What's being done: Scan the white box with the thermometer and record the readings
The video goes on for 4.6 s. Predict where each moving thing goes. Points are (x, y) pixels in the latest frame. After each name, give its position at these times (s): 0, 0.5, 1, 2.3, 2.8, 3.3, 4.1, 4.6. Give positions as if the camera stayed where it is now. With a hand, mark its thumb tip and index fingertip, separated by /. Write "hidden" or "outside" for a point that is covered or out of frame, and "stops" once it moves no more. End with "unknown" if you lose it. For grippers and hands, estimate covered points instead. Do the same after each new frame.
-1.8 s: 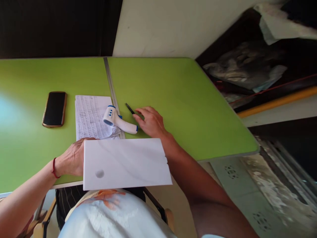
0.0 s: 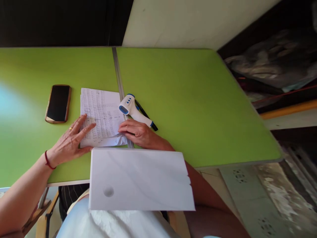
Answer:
white Super Meal box: (140, 179) (140, 179) hidden (80, 82) (24, 18) (97, 72) (96, 77) (97, 80)
white and blue infrared thermometer: (134, 111) (134, 111) (134, 111) (127, 107) (99, 101) (106, 124) (113, 112) (110, 115)
stack of handwritten record sheets: (102, 118) (101, 117) (103, 126) (103, 126) (103, 126) (112, 153) (104, 148) (104, 148)
left hand: (91, 148)/(94, 125) (90, 147)/(95, 135) (90, 147)/(98, 136) (82, 110)/(81, 102) (51, 82)/(54, 74) (92, 97)/(89, 92) (98, 98)/(88, 92) (95, 101)/(87, 95)
right hand: (120, 132)/(116, 136) (141, 139)/(126, 135) unknown

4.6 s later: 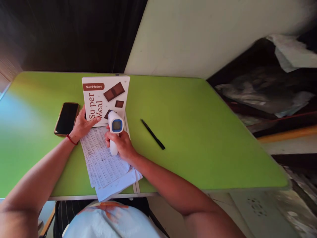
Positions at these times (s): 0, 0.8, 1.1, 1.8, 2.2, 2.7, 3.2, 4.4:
white and blue infrared thermometer: (114, 130) (114, 132) (114, 131) (115, 131) (127, 123) (133, 121) (136, 128) (136, 128)
black pen: (153, 134) (153, 134) (153, 134) (153, 134) (153, 135) (153, 135) (153, 135) (134, 133)
stack of handwritten record sheets: (109, 163) (109, 163) (109, 163) (109, 163) (109, 163) (109, 163) (109, 163) (104, 148)
left hand: (102, 117)/(95, 111) (102, 119)/(95, 110) (102, 118)/(95, 109) (102, 118)/(95, 109) (99, 117)/(89, 105) (94, 115)/(87, 103) (114, 136)/(107, 123) (135, 180)/(138, 162)
right hand: (106, 134)/(108, 135) (105, 135)/(107, 136) (104, 134)/(107, 136) (105, 133)/(107, 137) (121, 132)/(126, 126) (130, 128)/(135, 125) (149, 128)/(147, 122) (116, 134)/(118, 132)

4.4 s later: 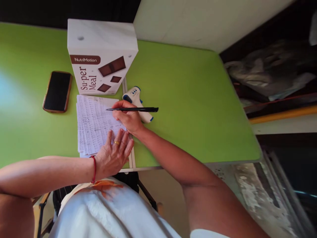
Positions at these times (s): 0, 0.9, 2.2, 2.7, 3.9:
black pen: (134, 109) (137, 116) (136, 116) (137, 116) (139, 115)
right hand: (112, 111)/(114, 110) (115, 116)/(117, 120) (115, 118)/(117, 121) (115, 117)/(118, 120) (118, 116)/(121, 119)

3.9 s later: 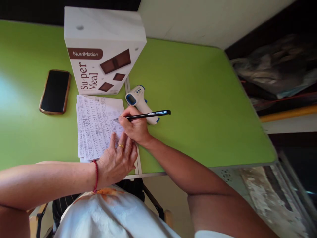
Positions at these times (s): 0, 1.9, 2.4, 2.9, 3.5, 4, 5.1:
white Super Meal box: (103, 52) hidden (83, 11) outside (95, 65) (97, 66) (103, 66)
white and blue infrared thermometer: (141, 103) (141, 103) (141, 103) (141, 103) (136, 101) (140, 96) (117, 110)
black pen: (143, 116) hidden hidden hidden (151, 130) stops
right hand: (120, 117)/(123, 121) (116, 154)/(108, 119) (115, 150)/(107, 120) (114, 150)/(107, 119) (126, 106)/(139, 97) (126, 103)/(123, 95) (104, 115)/(106, 112)

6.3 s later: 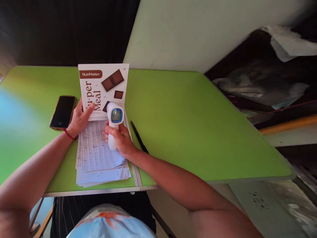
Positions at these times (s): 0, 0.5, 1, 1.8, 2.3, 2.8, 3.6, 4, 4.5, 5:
white Super Meal box: (103, 91) (103, 91) (103, 92) (102, 94) (103, 93) (102, 86) (105, 85) stops
white and blue infrared thermometer: (113, 123) (113, 122) (116, 122) (115, 123) (115, 123) (138, 109) (141, 117) stops
black pen: (139, 138) (139, 138) (139, 138) (139, 138) (139, 138) (139, 138) (139, 137) (119, 115) (123, 114) (120, 123)
left hand: (95, 103)/(94, 103) (95, 104)/(95, 99) (97, 106)/(94, 100) (97, 109)/(92, 102) (97, 109)/(92, 102) (95, 105)/(86, 93) (95, 109)/(82, 97) (109, 149)/(114, 130) (110, 148)/(114, 125) (109, 147)/(114, 126)
right hand: (104, 127)/(107, 126) (104, 127)/(107, 126) (107, 126)/(109, 124) (106, 127)/(108, 126) (105, 127)/(108, 125) (136, 119)/(138, 109) (135, 137)/(137, 135) (135, 119)/(130, 117) (124, 119)/(120, 122) (115, 131)/(120, 134)

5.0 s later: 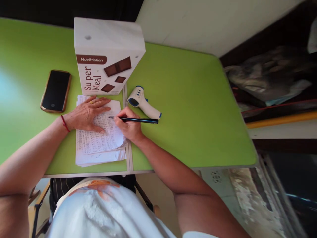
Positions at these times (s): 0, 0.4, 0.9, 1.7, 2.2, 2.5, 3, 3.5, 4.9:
black pen: (135, 120) (132, 119) (130, 120) (131, 119) (132, 119) (132, 119) (132, 120) (133, 119) (144, 120)
left hand: (105, 132)/(111, 111) (106, 126)/(111, 111) stops
right hand: (113, 117)/(118, 120) (113, 117)/(117, 121) (113, 117)/(116, 121) (114, 117)/(117, 121) (115, 117)/(118, 120) (114, 116)/(119, 120) (115, 117)/(119, 120) (116, 116)/(120, 120) (122, 111)/(123, 114)

